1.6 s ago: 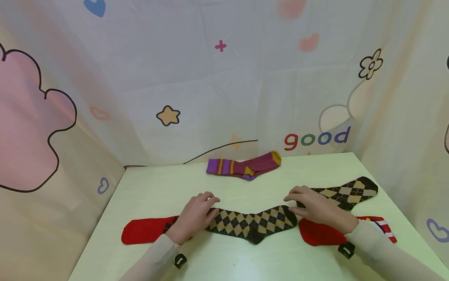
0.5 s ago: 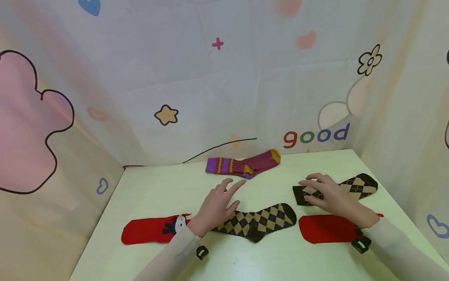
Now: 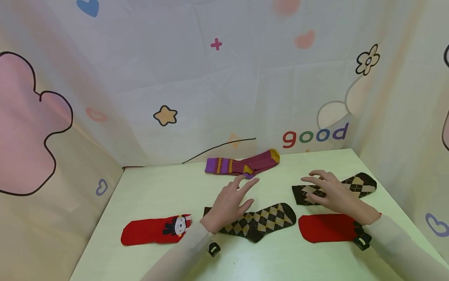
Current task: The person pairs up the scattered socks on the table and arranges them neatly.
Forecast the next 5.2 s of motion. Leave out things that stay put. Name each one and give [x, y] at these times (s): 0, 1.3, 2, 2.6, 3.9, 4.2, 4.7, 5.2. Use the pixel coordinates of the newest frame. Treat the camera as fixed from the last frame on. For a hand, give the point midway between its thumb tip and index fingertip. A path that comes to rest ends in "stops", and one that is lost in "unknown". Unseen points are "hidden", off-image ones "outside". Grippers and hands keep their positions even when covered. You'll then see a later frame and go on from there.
brown argyle sock with large diamonds: [347, 187] [347, 187] [347, 187] [347, 187] [347, 187] [347, 187] [336, 196] [336, 195]
left hand: [256, 186] [274, 186] [286, 182] [294, 179] [304, 185] [301, 188] [302, 191] [302, 193]
right hand: [302, 185] [315, 179] [326, 177] [330, 177] [341, 177] [342, 177] [343, 178] [344, 180]

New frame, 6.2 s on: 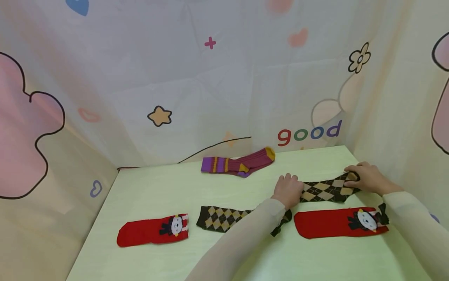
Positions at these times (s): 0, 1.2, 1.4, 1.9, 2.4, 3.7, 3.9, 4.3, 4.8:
brown argyle sock with large diamonds: [328, 190] [330, 184] [329, 183] [324, 179] [316, 176] [287, 181] [282, 183] [272, 189] [261, 195]
left hand: [296, 190] [296, 183] [296, 181] [292, 175] [283, 172] [254, 172] [250, 173] [240, 179] [230, 184]
right hand: [339, 176] [350, 168] [349, 166] [346, 162] [341, 159] [317, 164] [313, 166] [304, 171] [294, 179]

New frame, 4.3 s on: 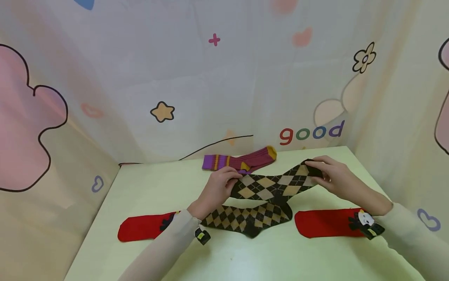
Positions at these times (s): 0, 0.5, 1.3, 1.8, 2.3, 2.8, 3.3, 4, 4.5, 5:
brown argyle sock with large diamonds: [274, 187] [262, 193] [250, 209] [247, 216] stops
left hand: [241, 177] [231, 182] [218, 192] [215, 198] [215, 201] stops
right hand: [305, 170] [296, 178] [280, 190] [275, 195] [274, 198] [274, 201] [276, 203] stops

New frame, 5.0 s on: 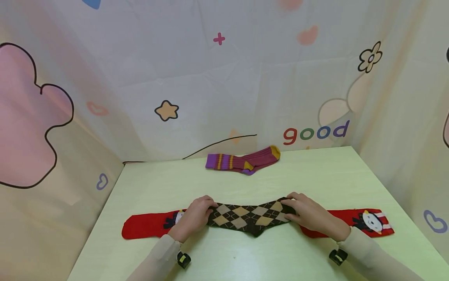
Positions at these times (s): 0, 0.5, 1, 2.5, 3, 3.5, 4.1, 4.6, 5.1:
left hand: [219, 204] [219, 203] [222, 203] [229, 216] stops
right hand: [282, 205] [281, 205] [275, 203] [266, 218] [266, 218] [266, 217] stops

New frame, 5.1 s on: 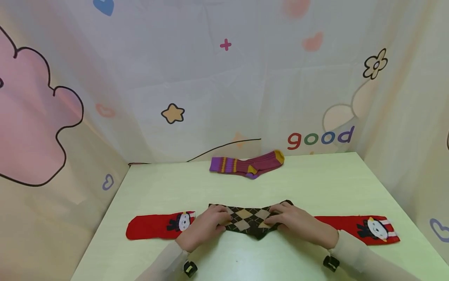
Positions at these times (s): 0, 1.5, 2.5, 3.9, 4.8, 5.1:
brown argyle sock with large diamonds: [251, 220] [257, 198] [256, 188] [255, 181] stops
left hand: [231, 219] [234, 195] [236, 186] unknown
right hand: [271, 218] [271, 195] [269, 185] [269, 181] stops

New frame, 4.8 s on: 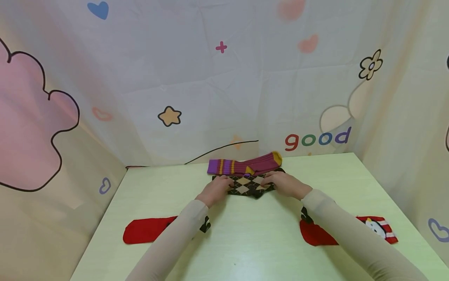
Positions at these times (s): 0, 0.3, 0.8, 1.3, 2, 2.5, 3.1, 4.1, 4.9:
left hand: [233, 185] [235, 184] [231, 184] [216, 185] [187, 193] [174, 196] [161, 200] [155, 212] [152, 217]
right hand: [267, 183] [265, 182] [258, 181] [246, 180] [229, 185] [217, 191] [204, 199] [188, 213] [185, 224]

